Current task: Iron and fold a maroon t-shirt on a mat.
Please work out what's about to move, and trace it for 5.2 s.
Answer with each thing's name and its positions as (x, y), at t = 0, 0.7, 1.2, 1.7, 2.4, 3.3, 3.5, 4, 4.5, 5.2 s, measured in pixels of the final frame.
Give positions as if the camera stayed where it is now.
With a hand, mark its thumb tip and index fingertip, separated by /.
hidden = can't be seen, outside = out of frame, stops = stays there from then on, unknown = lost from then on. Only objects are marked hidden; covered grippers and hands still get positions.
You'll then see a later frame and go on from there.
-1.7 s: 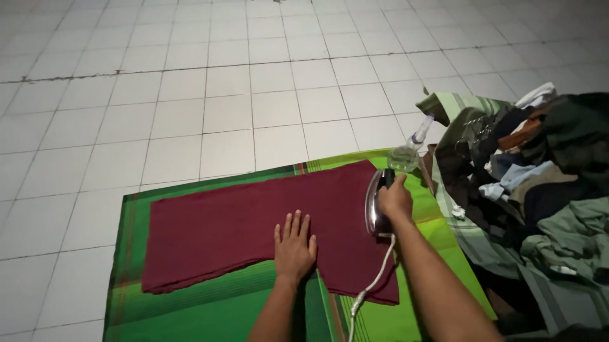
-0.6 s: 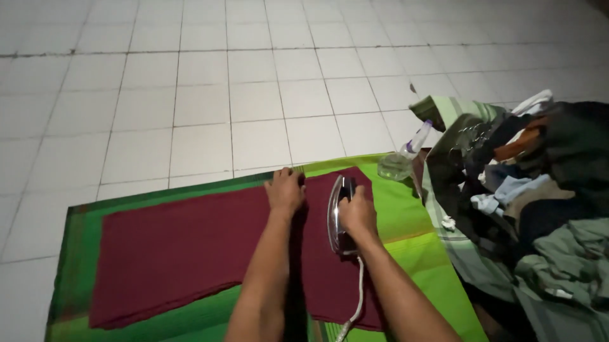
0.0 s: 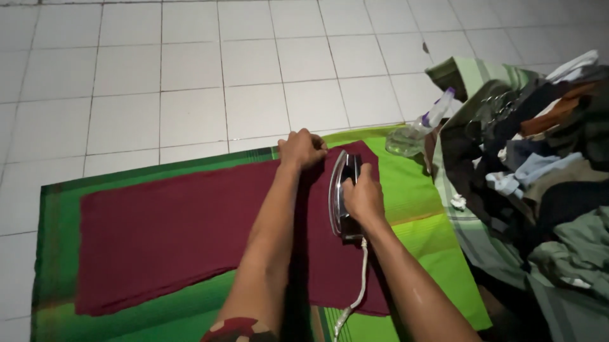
chrome and black clothes iron: (344, 195) (347, 183) (352, 188) (379, 202) (293, 200) (369, 205) (372, 207) (321, 208) (371, 214) (324, 269)
left hand: (325, 154)/(322, 149) (325, 144)/(319, 143) (318, 142)/(315, 141) (266, 193)/(260, 174) (262, 194)/(254, 173) (267, 195)/(257, 171) (281, 205)/(269, 182) (285, 220)/(269, 196) (285, 222)/(270, 198) (291, 243)/(281, 220)
right hand: (347, 179)/(361, 172) (350, 167)/(363, 157) (360, 173)/(373, 162) (385, 187)/(399, 176) (293, 185)/(303, 172) (376, 189)/(388, 177) (376, 193)/(390, 182) (323, 196)/(333, 183) (378, 200)/(390, 188) (327, 258)/(340, 242)

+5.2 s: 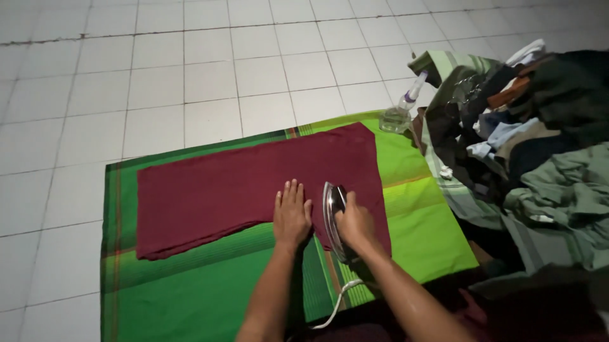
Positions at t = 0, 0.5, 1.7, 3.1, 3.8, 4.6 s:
chrome and black clothes iron: (338, 221) (355, 212) (371, 203) (379, 210) (387, 211) (397, 207)
left hand: (309, 200)/(299, 183) (311, 204)/(310, 184) (311, 204)/(309, 187) (313, 198)/(307, 187) (353, 215)/(362, 197) (360, 216)/(369, 195)
right hand: (340, 211)/(350, 199) (359, 200)/(371, 189) (375, 190)/(386, 180) (384, 196)/(395, 187) (394, 199)/(408, 193) (407, 196)/(423, 187)

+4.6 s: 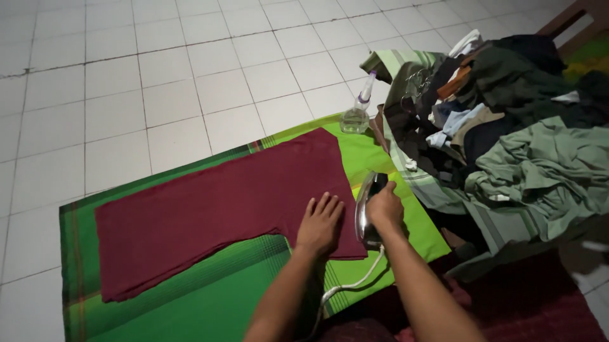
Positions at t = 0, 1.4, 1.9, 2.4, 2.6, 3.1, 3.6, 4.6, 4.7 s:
chrome and black clothes iron: (370, 210) (363, 207) (343, 209) (367, 210) (352, 206) (316, 216) (361, 212) (297, 178) (301, 182)
left hand: (335, 224)/(341, 202) (320, 214)/(315, 193) (312, 218)/(306, 196) (311, 219)/(304, 197) (281, 216)/(273, 198) (278, 218)/(268, 200) stops
right hand: (378, 198)/(392, 187) (370, 194)/(381, 186) (344, 196)/(358, 185) (376, 195)/(387, 186) (352, 194)/(364, 182) (319, 204)/(328, 192) (368, 198)/(380, 187) (299, 163)/(304, 152) (301, 167)/(305, 157)

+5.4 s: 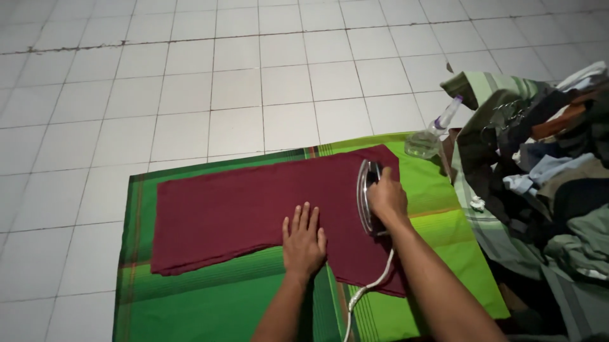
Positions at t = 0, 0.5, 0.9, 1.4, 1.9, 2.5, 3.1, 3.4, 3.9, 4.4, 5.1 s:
chrome and black clothes iron: (371, 198) (373, 191) (368, 194) (377, 186) (398, 200) (371, 199) (359, 231) (355, 241) (403, 234) (249, 205) (263, 202)
left hand: (321, 230)/(314, 208) (319, 230)/(313, 207) (319, 230)/(313, 208) (318, 230)/(311, 208) (319, 231)/(312, 209) (323, 232)/(310, 206) (313, 230)/(310, 214) (322, 236)/(312, 213) (298, 234)/(287, 212) (197, 246)/(177, 232) (200, 243)/(174, 232)
right hand: (375, 184)/(384, 175) (376, 178)/(383, 167) (368, 183)/(374, 167) (382, 171)/(391, 160) (402, 190)/(414, 176) (379, 185)/(384, 176) (368, 215)/(374, 205) (365, 229)/(371, 214) (407, 219)/(422, 207) (246, 192)/(249, 174) (262, 192)/(261, 175)

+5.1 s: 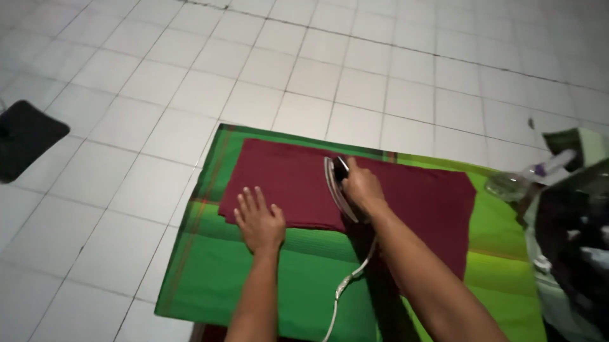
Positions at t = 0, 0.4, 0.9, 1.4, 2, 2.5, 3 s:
chrome and black clothes iron: (343, 189) (412, 209) (461, 240) (472, 266) (468, 272) (386, 205) (314, 179)
left hand: (273, 205)/(254, 186) (307, 200)/(297, 179) (371, 217)/(361, 189) (409, 238)/(404, 213) (404, 240)/(398, 208) (274, 210)/(260, 192) (237, 212)/(228, 194)
right hand: (346, 180)/(349, 164) (421, 199)/(428, 190) (477, 230)/(488, 221) (484, 256)/(500, 250) (487, 261)/(504, 257) (393, 192)/(408, 184) (309, 165)/(322, 152)

